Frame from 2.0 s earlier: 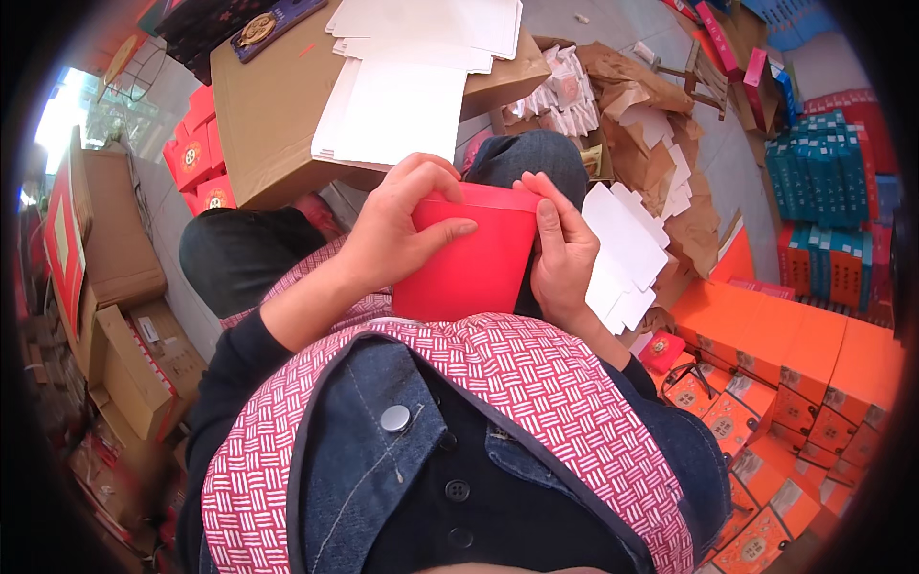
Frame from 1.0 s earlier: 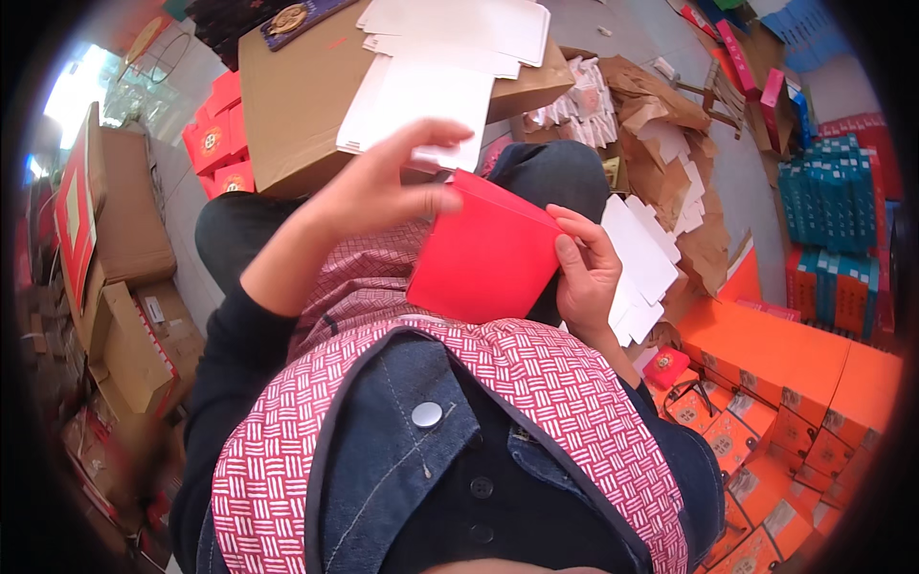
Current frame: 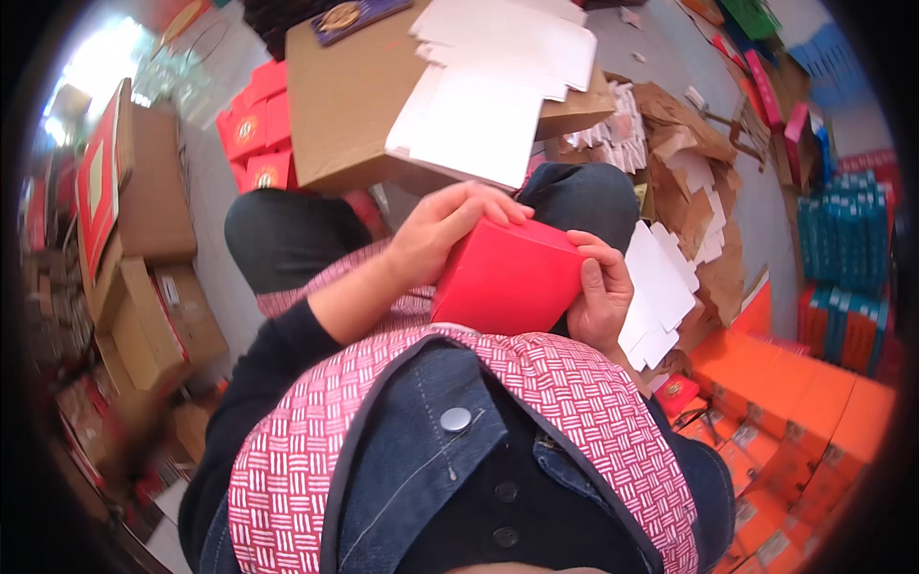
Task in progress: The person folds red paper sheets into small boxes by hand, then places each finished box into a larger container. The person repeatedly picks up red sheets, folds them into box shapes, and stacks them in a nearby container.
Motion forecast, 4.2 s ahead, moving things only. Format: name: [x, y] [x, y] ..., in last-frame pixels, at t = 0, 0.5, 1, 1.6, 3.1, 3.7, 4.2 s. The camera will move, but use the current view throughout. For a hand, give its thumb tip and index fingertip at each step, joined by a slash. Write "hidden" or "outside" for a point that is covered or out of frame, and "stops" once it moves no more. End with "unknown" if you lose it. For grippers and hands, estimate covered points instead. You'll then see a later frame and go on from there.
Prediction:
red paper box: [510, 276] [455, 145] [251, 105] [269, 119] [282, 157] stops
red paper box: [267, 172] [267, 172] [267, 172] [267, 172] [267, 172] [262, 210] [246, 199]
left hand: [478, 211]/[507, 211] [411, 117]/[406, 96] [203, 125]/[219, 103] [255, 140]/[251, 126] [268, 188]/[229, 184] [269, 228]/[271, 235] [291, 173]/[257, 149]
right hand: [585, 261]/[579, 250] [671, 184]/[662, 172] [634, 199]/[626, 196] [665, 200]/[659, 195] [654, 186]/[648, 186] [655, 183]/[649, 183] [662, 184]/[657, 186]

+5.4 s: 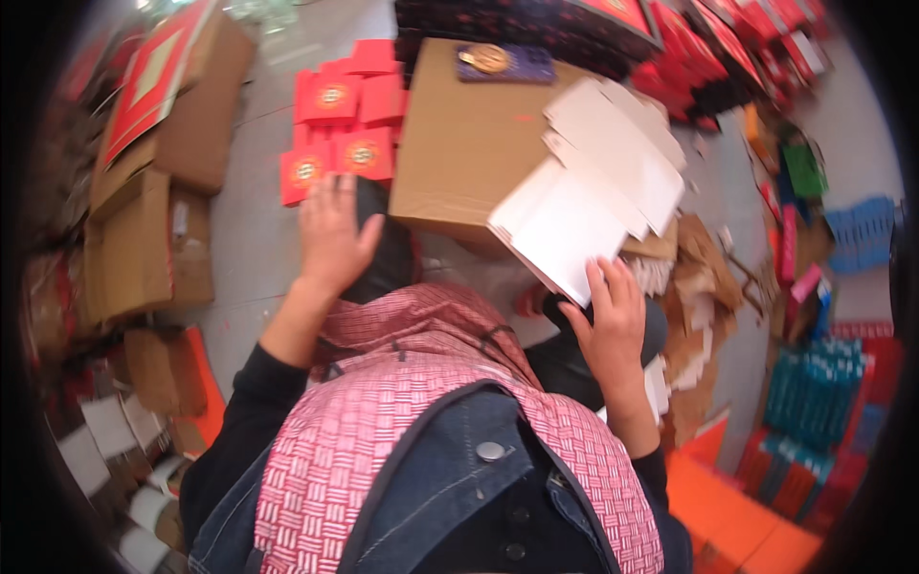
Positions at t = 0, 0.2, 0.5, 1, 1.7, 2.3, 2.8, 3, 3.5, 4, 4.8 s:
red paper box: [596, 201] [596, 195] [602, 202] [589, 234] [578, 338] [586, 347] [574, 343] [571, 346] [569, 346] stops
left hand: [373, 216]/[348, 173] [391, 226]/[381, 189] [496, 235]/[510, 190] [543, 286]/[581, 234] [563, 319]/[588, 267] [574, 334]/[596, 281] [573, 331]/[576, 279] [564, 341]/[569, 300] [567, 337]/[570, 295] [564, 338]/[566, 300] [574, 311]/[573, 308]
right hand: [575, 311]/[592, 282] [581, 302]/[586, 294] [584, 296]/[594, 301] [626, 318]/[622, 316] [655, 293]/[635, 315] [630, 312]/[620, 278] [617, 318]/[608, 286] [616, 322]/[608, 290] [609, 324]/[601, 293] [607, 318]/[599, 292] [622, 332]/[610, 303]

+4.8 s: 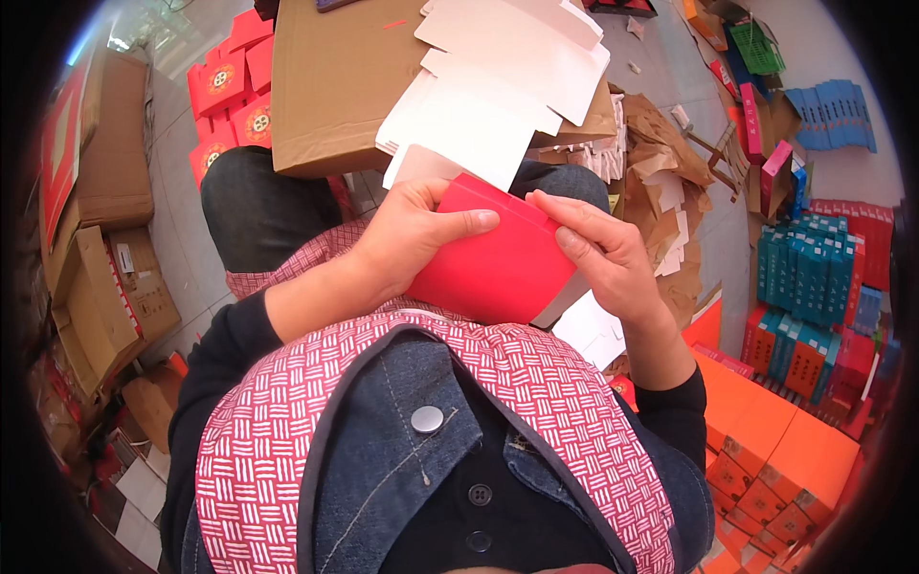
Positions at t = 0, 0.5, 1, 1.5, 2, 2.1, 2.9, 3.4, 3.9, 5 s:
red paper box: [492, 255] [490, 251] [489, 252] [476, 115] [518, 221] [543, 232] [555, 263] [552, 262] [547, 263] [548, 269]
left hand: [493, 214]/[495, 211] [492, 207]/[497, 203] [493, 213]/[497, 210] [456, 113]/[370, 22] [483, 140]/[502, 125] [517, 154]/[532, 162] [533, 199]/[548, 202] [538, 207]/[546, 171] [544, 203]/[546, 180] [567, 232]/[568, 218]
right hand: [563, 227]/[539, 195] [557, 232]/[532, 201] [554, 249]/[526, 220] [555, 172]/[575, 120] [598, 190]/[588, 167] [619, 206]/[607, 185] [589, 224]/[575, 202] [585, 211]/[575, 186] [574, 207]/[567, 190] [611, 228]/[602, 217]

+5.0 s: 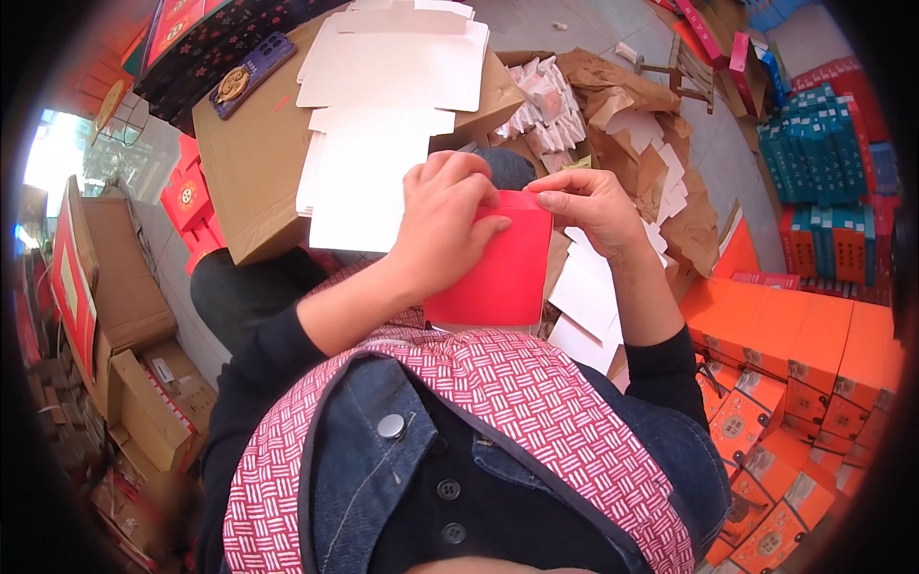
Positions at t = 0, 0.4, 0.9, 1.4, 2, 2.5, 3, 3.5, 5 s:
red paper box: [491, 263] [488, 266] [488, 264] [481, 277] [322, 127] [289, 159] [314, 158] [298, 139] [457, 292]
small wrapped snack packet: hidden hidden hidden hidden hidden [498, 129] [532, 150] hidden hidden
left hand: [495, 219]/[487, 205] [519, 218]/[511, 213] [461, 241]/[459, 170] [475, 238]/[469, 213] [266, 148]/[300, 141] [248, 164]/[280, 165] [260, 162]/[294, 160] [242, 170]/[290, 150] [413, 253]/[422, 234]
right hand: [543, 197]/[533, 189] [545, 210]/[536, 194] [559, 232]/[550, 216] [554, 234]/[539, 221] [598, 138]/[591, 139] [488, 131]/[498, 127] [520, 158]/[530, 146] [380, 10]/outside [585, 226]/[557, 204]

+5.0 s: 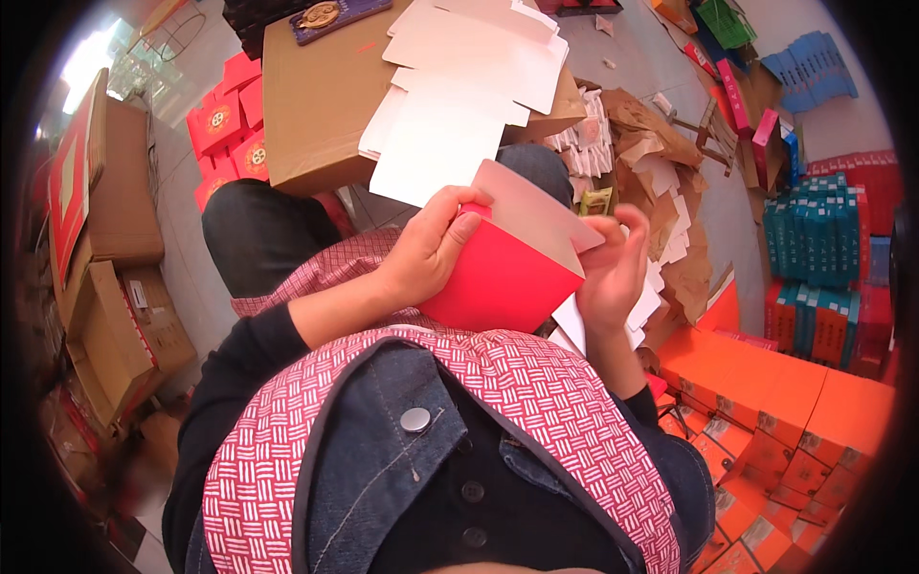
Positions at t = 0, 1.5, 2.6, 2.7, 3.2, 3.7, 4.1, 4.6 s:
left hand: [475, 217]/[484, 203] [483, 234]/[477, 216] [489, 244]/[491, 210] [494, 249]/[497, 220] [513, 260]/[535, 226] [528, 256]/[533, 233] [548, 251]/[547, 242] [504, 260]/[504, 210]
right hand: [632, 232]/[611, 208] [533, 238]/[513, 201] [562, 234]/[558, 216] [563, 239]/[558, 221] [569, 240]/[560, 229] [571, 229]/[561, 214] [570, 242]/[563, 222] [580, 265]/[568, 255]

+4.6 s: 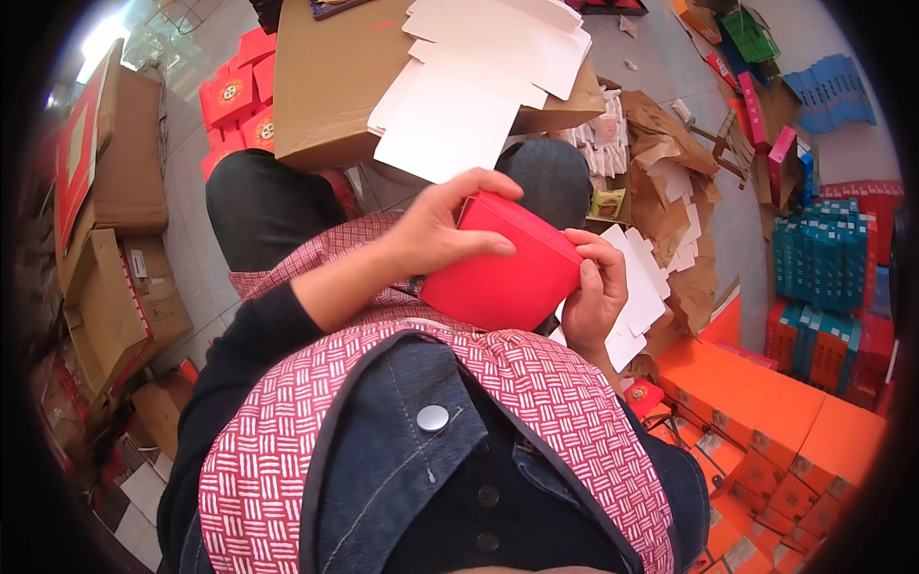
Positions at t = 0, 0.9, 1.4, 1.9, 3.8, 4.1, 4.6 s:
red paper box: [500, 265] [485, 276] [218, 133] [243, 157] [238, 139] stops
red paper box: hidden hidden [470, 58] [470, 58] [520, 262] [523, 268] [521, 270]
left hand: [511, 249]/[514, 197] [511, 260]/[506, 220] [153, 136]/[156, 135] [210, 165]/[212, 178] [506, 244]/[510, 201] [515, 269]/[535, 209] [507, 271]/[516, 210]
right hand: [589, 261]/[578, 250] [564, 259]/[552, 257] [516, 195]/[521, 147] [467, 195]/[453, 174] [572, 231]/[545, 201] [571, 228]/[551, 192] [565, 245]/[545, 208]

